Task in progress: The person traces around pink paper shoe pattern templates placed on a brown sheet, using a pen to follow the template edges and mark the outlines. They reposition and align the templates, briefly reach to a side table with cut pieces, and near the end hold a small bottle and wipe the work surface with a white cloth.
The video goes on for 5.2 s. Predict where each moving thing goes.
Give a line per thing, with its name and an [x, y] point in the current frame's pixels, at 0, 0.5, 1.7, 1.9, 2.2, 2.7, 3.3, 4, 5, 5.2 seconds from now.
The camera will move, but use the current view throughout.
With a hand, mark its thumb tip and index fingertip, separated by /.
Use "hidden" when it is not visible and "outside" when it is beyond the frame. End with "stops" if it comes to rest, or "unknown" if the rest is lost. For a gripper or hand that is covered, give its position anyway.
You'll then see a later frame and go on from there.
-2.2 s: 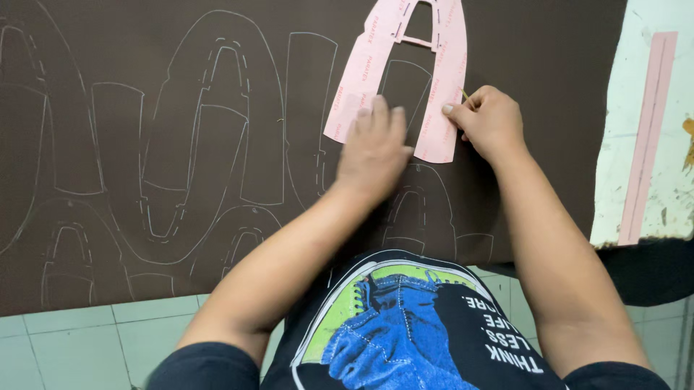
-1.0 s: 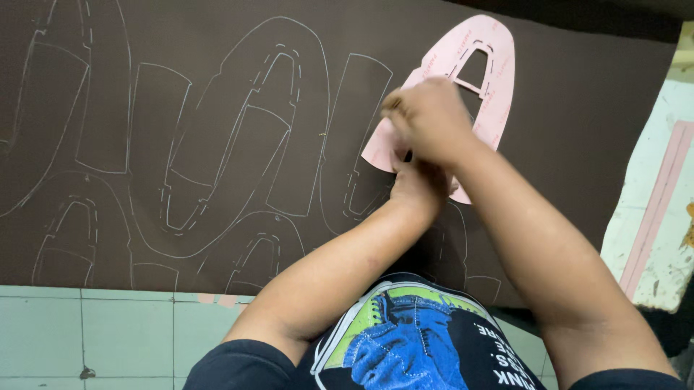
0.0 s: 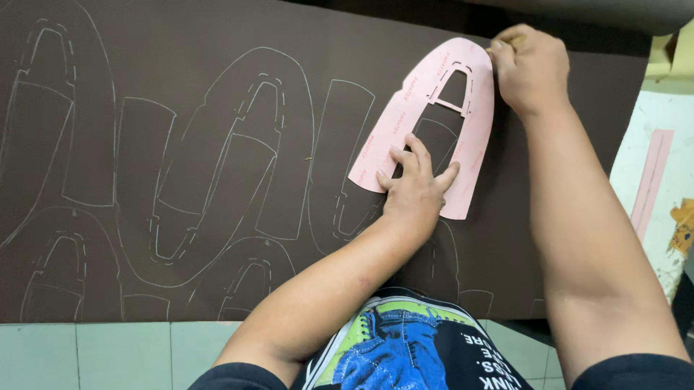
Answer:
pink U-shaped paper shoe template: [448, 106] [493, 125] [488, 151] [492, 150] [500, 143] [499, 134] [489, 128] [474, 112] [453, 122] [451, 132]
thin gold marking pen: [505, 43] [532, 220] [502, 218] [500, 214] [535, 158] [536, 145] [530, 126] [497, 80] [474, 123] [468, 139]
left hand: [438, 199]/[457, 161] [479, 213]/[492, 175] [461, 214]/[482, 191] [473, 224]/[468, 183] [486, 227]/[474, 178] [484, 217]/[500, 183] [476, 213]/[491, 180] [461, 199]/[478, 166] [440, 185]/[456, 159] [413, 176]/[431, 146]
right hand: [498, 37]/[494, 41] [528, 218]/[522, 214] [496, 219]/[494, 214] [499, 214]/[495, 214] [526, 157]/[525, 156] [525, 142]/[520, 139] [517, 125]/[514, 127] [484, 83]/[480, 87] [464, 122]/[459, 118] [460, 142]/[455, 138]

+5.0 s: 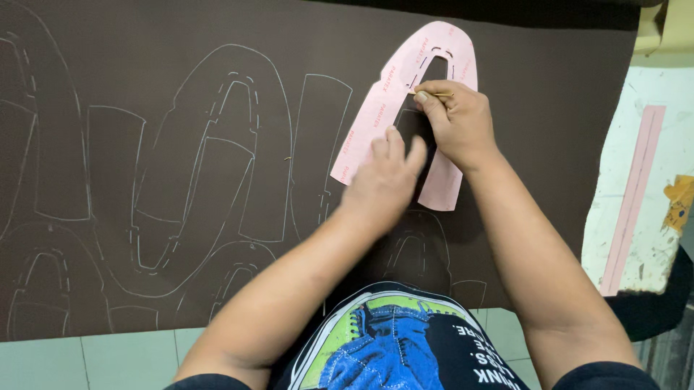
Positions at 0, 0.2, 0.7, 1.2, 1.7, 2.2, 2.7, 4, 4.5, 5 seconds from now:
pink U-shaped paper shoe template: [410, 94] [409, 107] [414, 130] [412, 131] [415, 105] [431, 94] [437, 87] [447, 88] [450, 88] [454, 87]
thin gold marking pen: [434, 94] [427, 114] [373, 230] [344, 231] [440, 89] [454, 50] [472, 22] [501, 65] [504, 89] [502, 92]
left hand: [401, 170]/[418, 139] [368, 160]/[387, 124] [349, 180]/[371, 141] [344, 187]/[369, 130] [377, 142]/[387, 104] [385, 123]/[405, 77] [400, 111]/[422, 58] [401, 110]/[435, 66] [383, 134]/[426, 75] [377, 156]/[430, 68]
right hand: [422, 95]/[417, 90] [418, 118]/[414, 113] [372, 235]/[366, 227] [330, 231]/[325, 223] [429, 92]/[425, 92] [442, 52]/[438, 58] [460, 18]/[454, 26] [487, 61]/[484, 64] [491, 89]/[486, 94] [494, 88]/[487, 91]

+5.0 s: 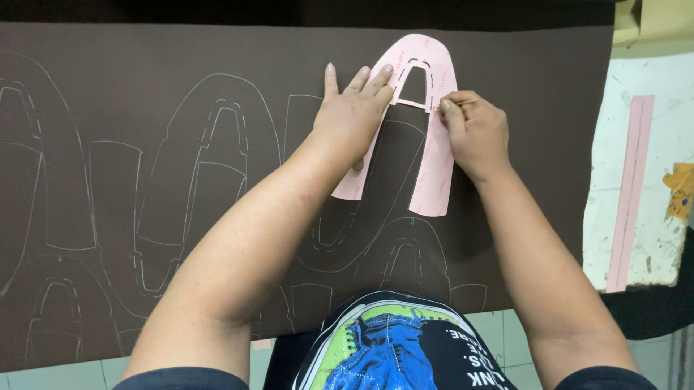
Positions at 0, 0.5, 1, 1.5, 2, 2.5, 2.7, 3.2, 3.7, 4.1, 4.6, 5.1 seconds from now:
pink U-shaped paper shoe template: [411, 104] [390, 96] [398, 119] [414, 180] outside [560, 319] [560, 320] [555, 318] stops
thin gold marking pen: [455, 105] [411, 84] [443, 108] [534, 322] [577, 319] [621, 315] [622, 317] [621, 316] [615, 313] [617, 314] [616, 317] [606, 314]
left hand: [348, 169]/[389, 89] [345, 166]/[379, 92] [339, 177]/[368, 108] [366, 254]/[332, 202] outside [514, 339]/[517, 298] [517, 342]/[517, 299] [514, 336]/[518, 296] stops
right hand: [448, 102]/[443, 105] [406, 83]/[400, 87] [431, 114]/[419, 114] [517, 322]/[513, 314] outside/[632, 382] [598, 317]/[600, 311] [598, 321]/[600, 312] [592, 320]/[596, 312] stops

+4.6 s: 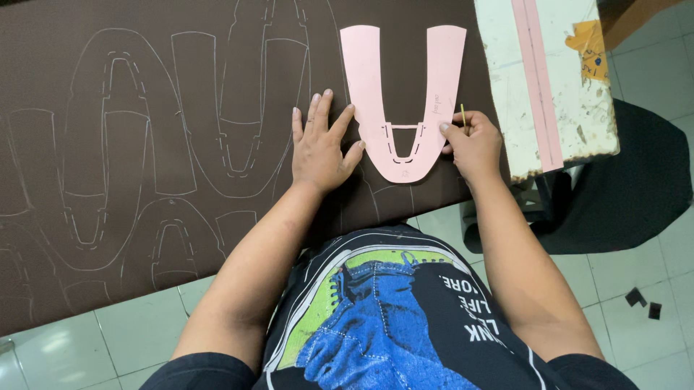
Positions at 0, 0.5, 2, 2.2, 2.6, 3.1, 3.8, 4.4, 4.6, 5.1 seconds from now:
pink U-shaped paper shoe template: [404, 127] [403, 128] [439, 125] [445, 125] [450, 129] [446, 130] [416, 129] stops
thin gold marking pen: [464, 118] [455, 119] [487, 96] [492, 95] [492, 110] [490, 109] [465, 118] [465, 119] [464, 118] [475, 116]
left hand: [362, 145]/[350, 107] [361, 146]/[349, 108] [367, 148]/[361, 114] [375, 149]/[373, 119] [418, 157]/[403, 129] [413, 156]/[401, 127] [370, 165]/[372, 140] [383, 173]/[367, 137] stops
right hand: [444, 126]/[452, 121] [444, 127]/[450, 122] [477, 108]/[478, 100] [483, 107]/[485, 100] [493, 120]/[497, 113] [488, 121]/[493, 117] [455, 128]/[461, 126] [453, 131]/[460, 128] [453, 130]/[462, 128] [469, 124]/[464, 117]

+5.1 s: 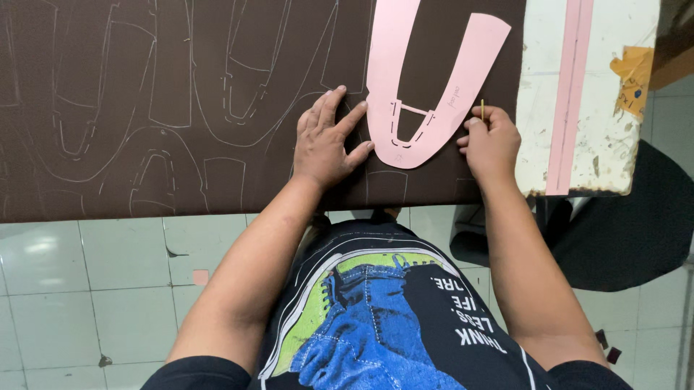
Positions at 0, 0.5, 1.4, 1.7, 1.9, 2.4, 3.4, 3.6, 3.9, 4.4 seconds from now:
pink U-shaped paper shoe template: [413, 109] [413, 110] [415, 112] [414, 111] [414, 110] [413, 110] [422, 110] [425, 108] [470, 90] [425, 93]
left hand: [371, 146]/[364, 106] [369, 147]/[365, 109] [372, 149]/[367, 110] [370, 148]/[366, 109] [370, 148]/[365, 109] [370, 147]/[365, 108] [370, 149]/[362, 120] [375, 170]/[371, 145] [360, 219]/[358, 202] [315, 198]/[299, 181]
right hand: [475, 119]/[472, 111] [456, 114]/[469, 106] [456, 119]/[473, 107] [456, 118]/[476, 104] [455, 118]/[475, 101] [455, 117]/[475, 101] [455, 121]/[475, 107] [460, 122]/[471, 111] [514, 95]/[516, 93] [459, 125]/[460, 124]

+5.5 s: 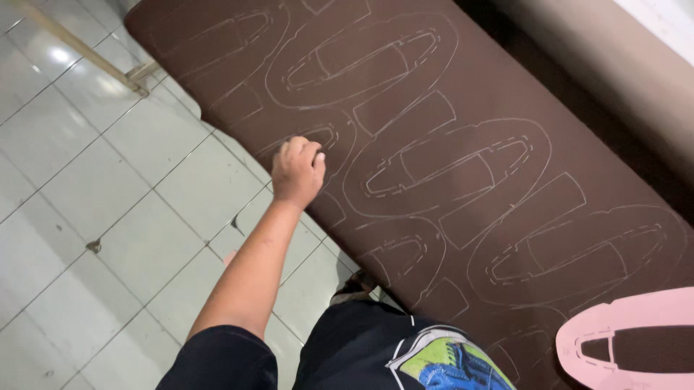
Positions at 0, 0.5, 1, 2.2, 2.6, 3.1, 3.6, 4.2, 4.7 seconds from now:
pink U-shaped paper shoe template: [612, 347] [569, 311] [451, 234] [510, 175] stops
left hand: [322, 155]/[319, 143] [301, 45]/[289, 31] [356, 26]/outside [245, 83]/[247, 66] outside outside outside outside outside
right hand: [593, 354]/[591, 356] [577, 293]/[575, 295] [497, 215]/[493, 212] [286, 205]/[291, 201] [208, 57]/[218, 56] outside outside outside outside

